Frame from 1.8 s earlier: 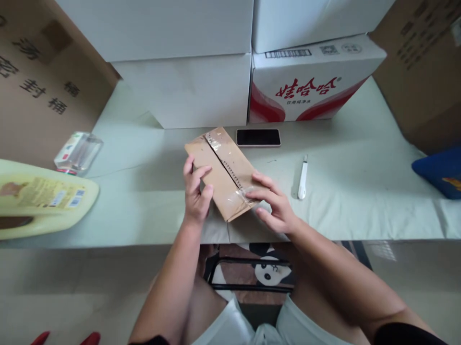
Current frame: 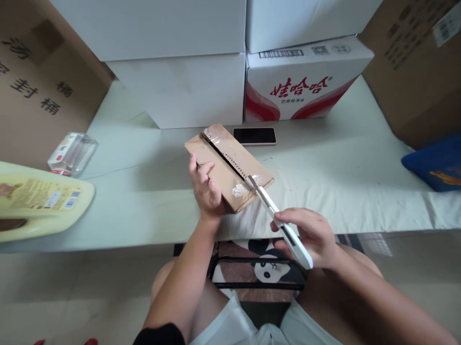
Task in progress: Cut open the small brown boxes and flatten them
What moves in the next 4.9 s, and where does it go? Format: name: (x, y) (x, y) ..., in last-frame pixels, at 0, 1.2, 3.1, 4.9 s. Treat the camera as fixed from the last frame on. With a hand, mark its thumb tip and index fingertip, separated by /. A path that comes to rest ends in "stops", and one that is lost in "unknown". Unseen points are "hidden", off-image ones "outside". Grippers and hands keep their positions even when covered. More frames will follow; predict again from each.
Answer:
small brown cardboard box: (229, 167) (231, 166) (228, 163) (247, 201)
white utility knife: (281, 225) (282, 232) (293, 174) (293, 174)
left hand: (210, 182)/(214, 166) (210, 182)/(215, 165) (178, 173)/(196, 172) (203, 173)/(215, 181)
right hand: (277, 240)/(272, 221) (277, 239)/(265, 240) (249, 195)/(258, 172) (282, 181)/(273, 174)

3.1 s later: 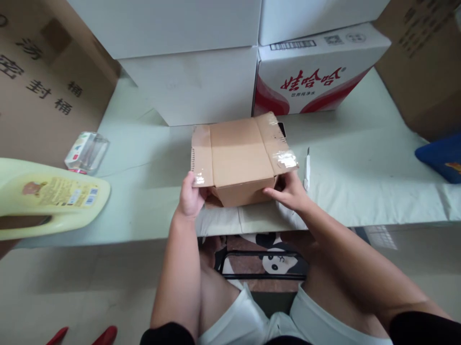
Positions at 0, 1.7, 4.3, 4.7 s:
small brown cardboard box: (241, 158) (260, 195) (383, 60) (383, 60)
left hand: (193, 168)/(209, 168) (215, 169)/(227, 176) (199, 163)/(205, 164) (184, 166)/(191, 169)
right hand: (262, 189)/(269, 166) (296, 174)/(285, 168) (392, 86)/(401, 80) (283, 140)/(284, 132)

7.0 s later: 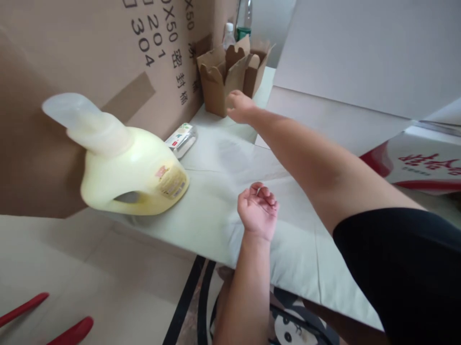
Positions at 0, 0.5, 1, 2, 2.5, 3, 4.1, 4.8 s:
small brown cardboard box: (221, 81) (216, 86) (222, 107) (304, 197) (455, 243) outside (431, 215) (460, 241)
left hand: (249, 188)/(257, 187) (231, 187)/(239, 187) (224, 202)/(226, 200) (219, 197)/(221, 188) (343, 217)/(341, 208) (372, 212)/(351, 200) (326, 191)/(328, 186) (364, 245)/(340, 252)
right hand: (228, 111)/(224, 104) (218, 106)/(215, 103) (268, 166)/(253, 157) (378, 226)/(370, 234) (431, 257)/(431, 252) outside/(457, 267) (431, 279)/(416, 238) outside

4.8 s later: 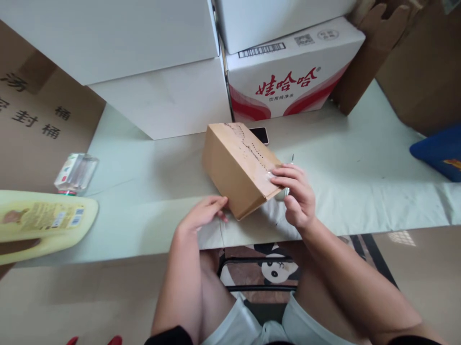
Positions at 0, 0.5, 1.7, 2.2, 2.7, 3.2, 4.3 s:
white utility knife: (291, 163) (291, 163) (297, 179) (303, 230) (272, 238) (280, 245) (275, 254)
small brown cardboard box: (241, 170) (217, 183) hidden (220, 187) (208, 193) (213, 189) (213, 187)
left hand: (230, 197)/(226, 209) (193, 185)/(184, 161) unknown
right hand: (284, 197)/(270, 182) (256, 235)/(241, 223) (296, 195)/(305, 192) (357, 277)/(306, 259) (319, 297)/(272, 247) (280, 248)/(266, 238) (277, 246)/(260, 244)

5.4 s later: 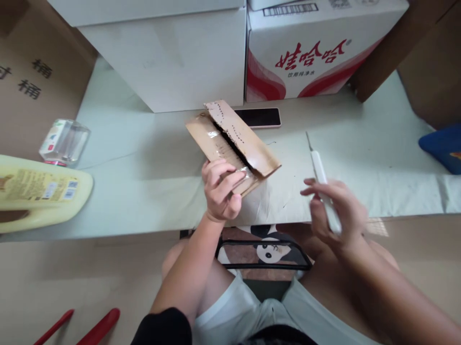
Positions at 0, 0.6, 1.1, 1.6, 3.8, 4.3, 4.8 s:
white utility knife: (323, 187) (290, 168) stops
small brown cardboard box: (232, 149) (215, 151) (209, 138) (194, 141) (252, 179) (257, 186) (272, 199)
left hand: (237, 195)/(245, 176) (227, 197)/(220, 172) (217, 182)/(196, 156) (177, 183)/(156, 156) unknown
right hand: (311, 201)/(305, 188) (285, 183)/(289, 172) (279, 187)/(280, 175) (278, 189)/(277, 176) (301, 187)/(293, 195) (317, 176)/(291, 184) (307, 170)/(297, 163)

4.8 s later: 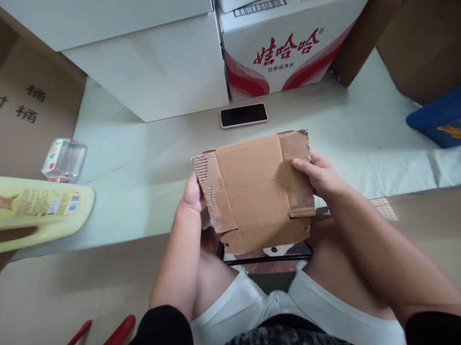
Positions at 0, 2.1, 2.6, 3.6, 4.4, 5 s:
small brown cardboard box: (256, 192) (425, 10) (384, 12) (381, 1) stops
small brown cardboard box: hidden (83, 101) (83, 101) (83, 101) (68, 93) (228, 188)
left hand: (204, 163)/(218, 168) (184, 164)/(190, 164) (186, 157)/(199, 161) (158, 163)/(170, 166) (103, 193)/(110, 193) (80, 208)/(140, 178)
right hand: (290, 161)/(284, 155) (400, 52)/(405, 56) (375, 63)/(367, 61) (318, 92)/(323, 98) (33, 105)/(56, 119) (255, 181)/(269, 174)

